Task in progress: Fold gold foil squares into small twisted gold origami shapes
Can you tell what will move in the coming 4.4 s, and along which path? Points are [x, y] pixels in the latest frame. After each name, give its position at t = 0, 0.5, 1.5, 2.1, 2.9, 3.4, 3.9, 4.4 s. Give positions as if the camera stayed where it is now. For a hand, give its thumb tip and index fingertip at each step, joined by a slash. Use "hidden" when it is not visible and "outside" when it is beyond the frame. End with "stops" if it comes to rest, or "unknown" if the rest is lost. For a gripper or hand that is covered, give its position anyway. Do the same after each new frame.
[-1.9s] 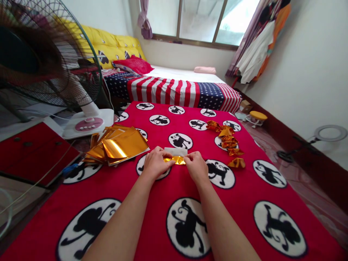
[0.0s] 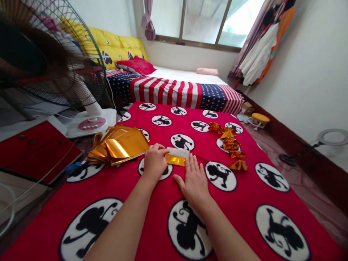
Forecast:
left hand: [164, 154]/[171, 152] [196, 170]/[194, 156] [173, 161]/[171, 149] [168, 159]/[169, 148] [164, 154]/[172, 150] [175, 163]/[182, 164] [171, 161]/[177, 165] [177, 173]/[180, 171]
right hand: [175, 174]/[187, 157] [181, 175]/[183, 157] [177, 173]/[186, 158] [167, 176]/[178, 158] [184, 167]/[185, 159] [194, 171]/[188, 160] [187, 167]/[183, 168] [187, 168]/[184, 169]

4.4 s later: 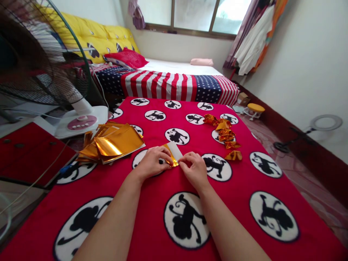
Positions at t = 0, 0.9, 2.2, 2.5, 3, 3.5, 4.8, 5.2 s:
left hand: [172, 167]/[175, 165] [172, 164]/[174, 164] [175, 161]/[174, 161] [174, 160]/[173, 161] [174, 161]/[171, 162] [173, 158]/[172, 161] [172, 158]/[171, 159] [169, 158]/[174, 158]
right hand: [183, 162]/[179, 163] [180, 163]/[179, 162] [180, 162]/[179, 163] [180, 161]/[180, 162] [180, 162]/[180, 163] [180, 162]/[180, 162] [176, 162]/[176, 160] [176, 162]/[175, 161]

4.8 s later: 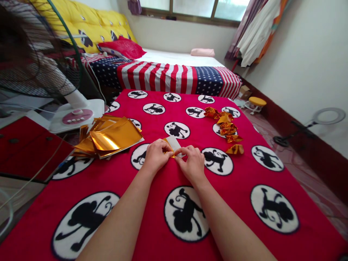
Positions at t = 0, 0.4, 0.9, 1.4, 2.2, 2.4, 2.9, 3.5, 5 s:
right hand: [176, 157]/[176, 154] [176, 156]/[175, 155] [175, 158]/[175, 155] [177, 157]/[179, 156] [180, 157]/[181, 160] [180, 157]/[181, 160] [180, 158]/[178, 156] [179, 157]/[179, 159] [180, 156]/[176, 156]

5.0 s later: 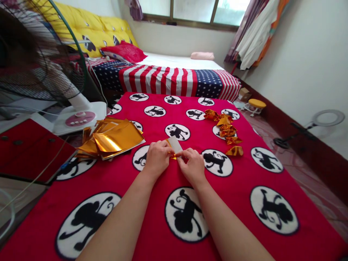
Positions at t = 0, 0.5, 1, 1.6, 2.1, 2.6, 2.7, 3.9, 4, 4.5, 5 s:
left hand: [171, 153]/[175, 155] [174, 154]/[178, 156] [176, 154]/[178, 155] [175, 154]/[176, 154] [175, 155]/[178, 154] [175, 155]/[178, 154] [174, 155]/[177, 154] [176, 155]/[177, 155] [176, 155]/[177, 154] [175, 157]/[176, 155] [174, 157]/[173, 149]
right hand: [180, 158]/[177, 157] [189, 161]/[182, 151] [185, 157]/[180, 155] [184, 155]/[180, 157] [182, 152]/[179, 152] [182, 151]/[181, 151] [182, 151]/[180, 151] [184, 151]/[182, 150] [184, 150]/[182, 151] [180, 150]/[182, 150] [179, 147]/[183, 147]

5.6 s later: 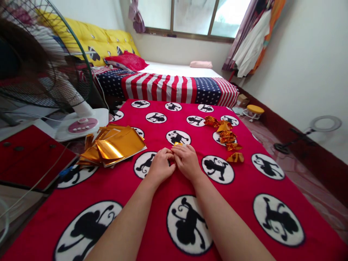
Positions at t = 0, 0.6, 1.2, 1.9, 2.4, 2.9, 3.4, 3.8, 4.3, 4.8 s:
gold foil sheet with white backing: [176, 146] [181, 151] [178, 148] [180, 149] [184, 166] [180, 163] [174, 163] [173, 159] [174, 156] [173, 146]
left hand: [174, 163]/[178, 162] [175, 163]/[177, 162] [176, 162]/[173, 147] [172, 149]/[174, 148] [178, 156]/[179, 162] [173, 155]/[175, 158] [169, 153]/[170, 152] [166, 153]/[167, 146] [171, 152]/[172, 151] [174, 156]/[177, 153]
right hand: [176, 153]/[170, 151] [187, 146]/[187, 142] [179, 157]/[187, 137] [186, 145]/[188, 137] [182, 152]/[180, 156] [185, 155]/[181, 156] [186, 158]/[182, 155] [185, 156]/[183, 154] [184, 154]/[182, 153] [181, 151]/[180, 151]

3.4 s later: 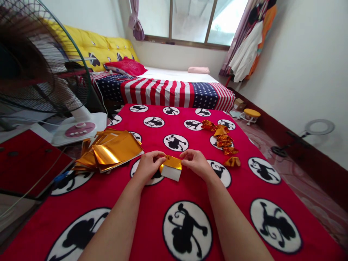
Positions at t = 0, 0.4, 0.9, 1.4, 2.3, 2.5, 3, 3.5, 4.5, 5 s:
gold foil sheet with white backing: [171, 167] [170, 163] [171, 160] [170, 151] [171, 153] stops
left hand: [166, 158]/[167, 157] [163, 158]/[164, 151] [168, 157]/[169, 156] [171, 161]/[174, 158] [165, 163]/[172, 158] [169, 166]/[172, 160] [170, 165]/[170, 166] [167, 165]/[167, 167] stops
right hand: [183, 162]/[179, 160] [182, 160]/[180, 158] [181, 159]/[179, 157] [178, 156]/[177, 155] [178, 156]/[174, 158] [179, 161]/[174, 161] [175, 162]/[173, 162] [173, 161]/[172, 162] stops

